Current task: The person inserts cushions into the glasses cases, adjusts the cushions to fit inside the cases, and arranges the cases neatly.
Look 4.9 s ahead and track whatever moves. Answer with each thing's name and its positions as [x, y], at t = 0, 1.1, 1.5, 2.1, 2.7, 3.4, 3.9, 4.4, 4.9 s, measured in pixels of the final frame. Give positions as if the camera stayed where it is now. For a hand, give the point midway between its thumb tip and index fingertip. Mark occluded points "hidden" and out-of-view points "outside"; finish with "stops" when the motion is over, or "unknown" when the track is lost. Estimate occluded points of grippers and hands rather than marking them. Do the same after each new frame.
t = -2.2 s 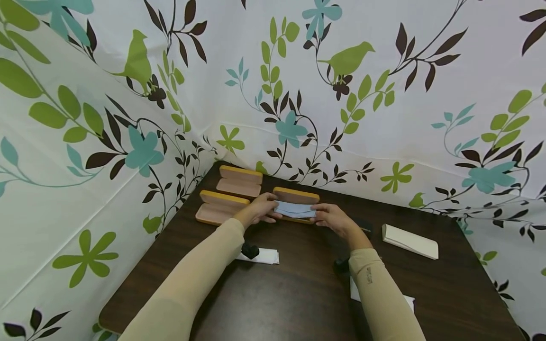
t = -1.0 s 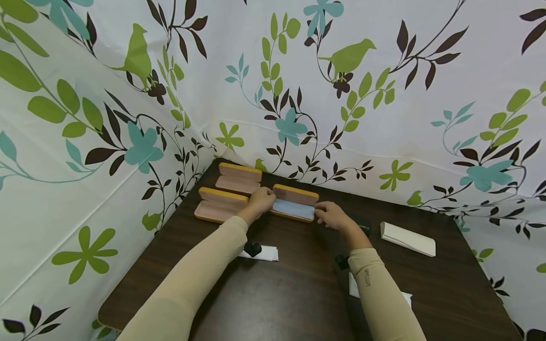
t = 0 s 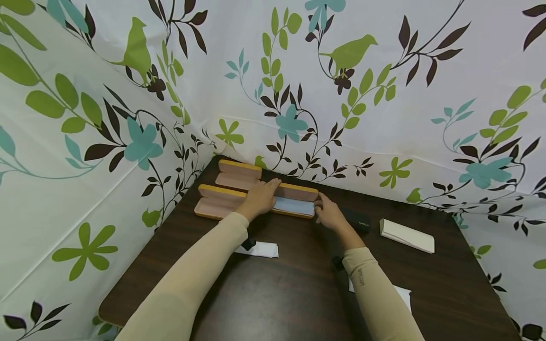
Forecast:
white folded cloth: [258, 249] [258, 249] [258, 249] [258, 249] [258, 249] [258, 249] [247, 252] stops
left hand: [275, 189] [273, 190] [273, 194] [271, 214] [272, 212] [251, 232] [233, 245] [224, 249] [224, 247]
right hand: [317, 200] [316, 198] [319, 200] [316, 216] [314, 217] [283, 232] [266, 250] [267, 257] [271, 256]

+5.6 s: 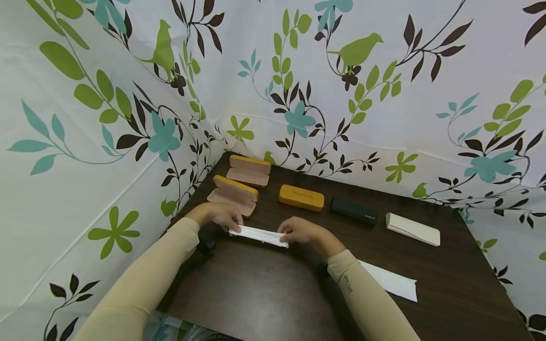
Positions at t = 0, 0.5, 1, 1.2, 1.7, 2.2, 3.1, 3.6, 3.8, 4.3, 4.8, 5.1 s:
white folded cloth: [258, 236] [259, 231] [258, 223] [254, 219] [246, 209] [239, 204] [230, 201] [232, 200] [233, 202] [233, 202] hidden hidden
left hand: [235, 236] [235, 230] [234, 223] [232, 218] [226, 205] [219, 197] [209, 191] [205, 185] [204, 178] [219, 178] [213, 191] [211, 195]
right hand: [277, 242] [277, 239] [274, 233] [270, 229] [261, 215] [252, 212] [243, 206] [250, 203] [255, 202] [249, 193] [245, 214] [252, 214]

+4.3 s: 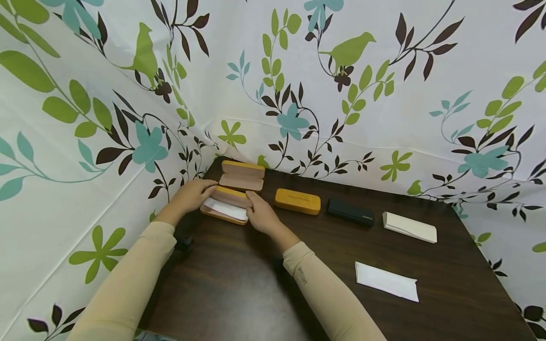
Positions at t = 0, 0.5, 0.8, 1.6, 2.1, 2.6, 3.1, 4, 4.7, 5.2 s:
yellow glasses case: [227, 205] [225, 212] [226, 215] [234, 215] stops
left hand: [211, 185] [205, 200] [204, 204] [248, 209] [270, 214] [284, 228] [306, 237] [336, 247] [352, 249] [361, 254]
right hand: [243, 200] [240, 222] [247, 222] [284, 219] [317, 228] [342, 237] [362, 244] [397, 258] [405, 273] [412, 281]

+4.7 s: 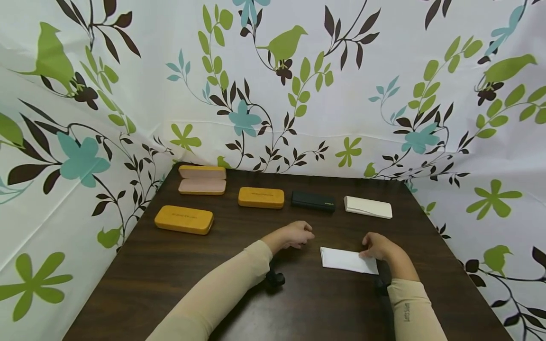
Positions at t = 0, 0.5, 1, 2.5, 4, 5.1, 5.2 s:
white folded cloth: [349, 260] [348, 260] [348, 259] [343, 255] [326, 251] [302, 247] [300, 247]
left hand: [313, 237] [322, 241] [332, 254] [327, 253] [313, 245] [296, 240] [294, 239]
right hand: [364, 253] [371, 259] [370, 262] [365, 259] [349, 256] [331, 251] [329, 250]

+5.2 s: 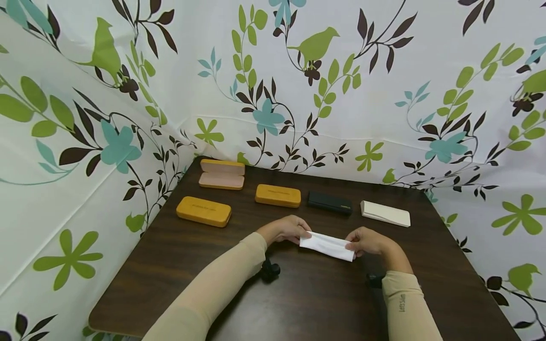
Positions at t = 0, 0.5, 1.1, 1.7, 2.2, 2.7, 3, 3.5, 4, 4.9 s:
white folded cloth: [327, 245] [320, 242] [316, 240] [310, 236] [304, 233] [297, 231] [294, 229] [290, 227] [287, 226] [281, 224]
left hand: [310, 239] [303, 235] [301, 232] [294, 227] [288, 224] [281, 221] [277, 220] [273, 219] [269, 218] [264, 216]
right hand: [345, 252] [337, 249] [334, 248] [328, 244] [322, 241] [316, 238] [312, 236] [308, 234] [305, 232] [300, 230]

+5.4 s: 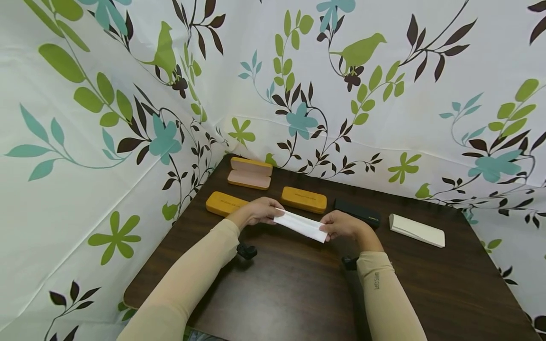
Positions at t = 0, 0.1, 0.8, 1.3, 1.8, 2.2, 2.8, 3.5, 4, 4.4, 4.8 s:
white folded cloth: [300, 225] [299, 224] [290, 220] [285, 214] [279, 208] [274, 202] [268, 197] [266, 194] [264, 192] [263, 190] [261, 188]
left hand: [283, 215] [281, 214] [272, 209] [266, 202] [260, 196] [254, 192] [248, 189] [246, 185] [244, 183] [243, 182] [241, 180]
right hand: [319, 233] [317, 232] [308, 229] [302, 223] [296, 216] [291, 209] [285, 202] [282, 197] [280, 195] [277, 190] [276, 189]

